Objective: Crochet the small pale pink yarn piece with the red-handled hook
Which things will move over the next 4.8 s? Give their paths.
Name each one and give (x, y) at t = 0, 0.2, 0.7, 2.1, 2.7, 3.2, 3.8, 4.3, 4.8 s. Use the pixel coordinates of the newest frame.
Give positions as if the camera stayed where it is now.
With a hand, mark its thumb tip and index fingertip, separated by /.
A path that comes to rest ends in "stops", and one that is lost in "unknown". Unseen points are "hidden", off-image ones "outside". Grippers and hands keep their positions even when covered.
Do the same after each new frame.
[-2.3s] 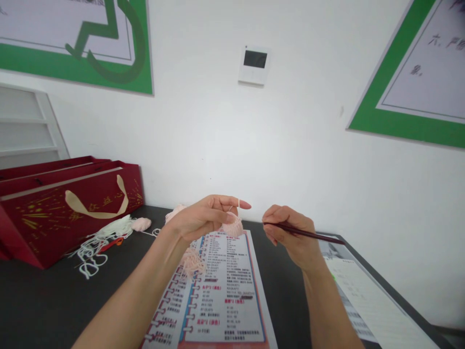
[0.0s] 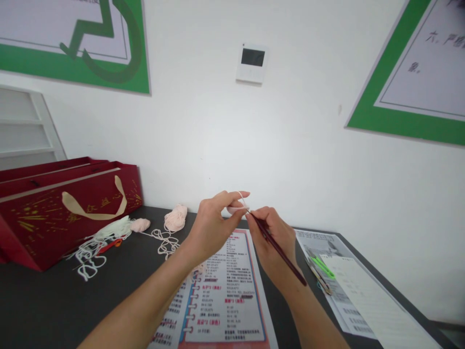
red-handled crochet hook: (275, 245) (272, 243) (276, 247) (284, 231) (298, 234) (292, 222) (285, 243) (260, 244) (286, 216)
small pale pink crochet piece: (238, 210) (239, 212) (236, 205) (241, 217) (231, 224) (235, 212) (235, 207) (241, 212) (234, 206)
left hand: (244, 208)/(250, 194) (250, 212)/(252, 195) (247, 203)/(243, 185) (246, 209)/(249, 191) (236, 217)/(248, 202) (246, 210)/(246, 191) (245, 205)/(247, 190) (251, 206)/(251, 193) (245, 204)/(246, 191)
right hand: (250, 218)/(251, 224) (248, 220)/(246, 223) (250, 219)/(249, 224) (255, 216)/(256, 220) (261, 225)/(266, 226) (263, 212)/(268, 220) (254, 217)/(256, 227) (248, 217)/(243, 220) (263, 205)/(266, 221)

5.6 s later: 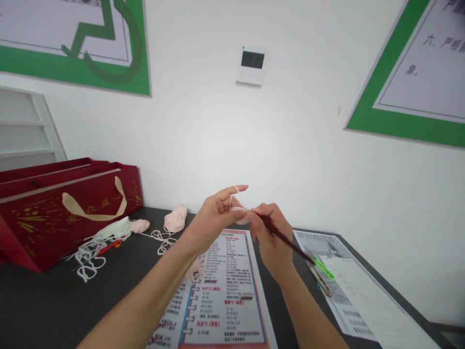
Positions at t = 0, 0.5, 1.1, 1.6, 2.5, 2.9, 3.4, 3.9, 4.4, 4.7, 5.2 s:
red-handled crochet hook: (278, 234) (288, 232) (300, 232) (293, 225) (270, 241) (277, 245) (288, 243) (299, 234) (282, 222) (265, 247) (294, 231)
small pale pink crochet piece: (241, 214) (237, 214) (231, 226) (235, 212) (241, 213) (235, 206) (233, 208) (238, 214) (241, 214) (242, 217) (236, 219)
left hand: (251, 212)/(250, 188) (241, 207)/(246, 191) (237, 218)/(248, 206) (246, 211)/(247, 193) (254, 213)/(253, 194) (247, 203)/(245, 188) (245, 207)/(248, 193) (246, 214)/(250, 197) (251, 213)/(252, 191) (250, 210)/(252, 191) (241, 211)/(249, 195)
right hand: (249, 214)/(251, 220) (257, 219)/(259, 220) (265, 226)/(269, 226) (263, 213)/(267, 220) (249, 220)/(246, 223) (250, 218)/(249, 222) (257, 221)/(260, 229) (264, 217)/(271, 227) (255, 211)/(259, 220) (250, 220)/(248, 223) (263, 220)/(266, 221)

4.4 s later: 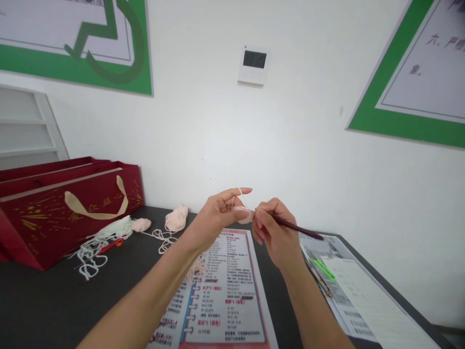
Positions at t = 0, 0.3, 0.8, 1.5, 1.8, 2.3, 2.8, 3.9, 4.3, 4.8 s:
red-handled crochet hook: (284, 222) (267, 247) (297, 231) (296, 223) (298, 230) (274, 243) (291, 232) (279, 238) (289, 229) (303, 232)
small pale pink crochet piece: (243, 214) (244, 217) (238, 219) (238, 212) (238, 209) (243, 212) (236, 205) (243, 213) (241, 216) (235, 224)
left hand: (253, 213)/(254, 191) (252, 210)/(254, 191) (243, 211)/(251, 195) (250, 210)/(250, 190) (249, 207)/(249, 190) (257, 214)/(256, 194) (247, 203)/(247, 188) (254, 211)/(252, 188) (246, 208)/(249, 190) (241, 218)/(252, 202)
right hand: (257, 211)/(262, 220) (252, 220)/(250, 223) (265, 220)/(268, 221) (268, 212)/(273, 220) (266, 214)/(270, 223) (253, 221)/(250, 225) (261, 211)/(263, 222) (252, 215)/(253, 221) (262, 217)/(264, 220) (269, 224)/(275, 226)

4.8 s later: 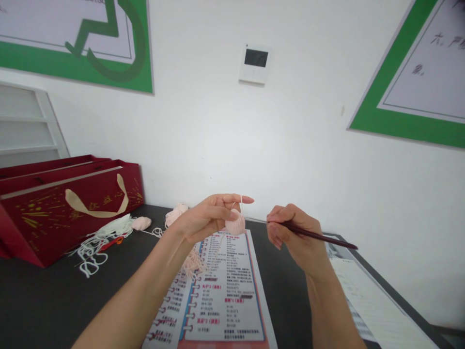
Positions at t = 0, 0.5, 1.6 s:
red-handled crochet hook: (304, 232) (297, 220) (270, 244)
small pale pink crochet piece: (235, 223) (239, 214) (246, 212)
left hand: (241, 217)/(253, 201) (249, 212)/(251, 194) (256, 208)/(255, 192)
right hand: (270, 223)/(275, 225) (270, 212)/(277, 220) (252, 220)/(247, 221)

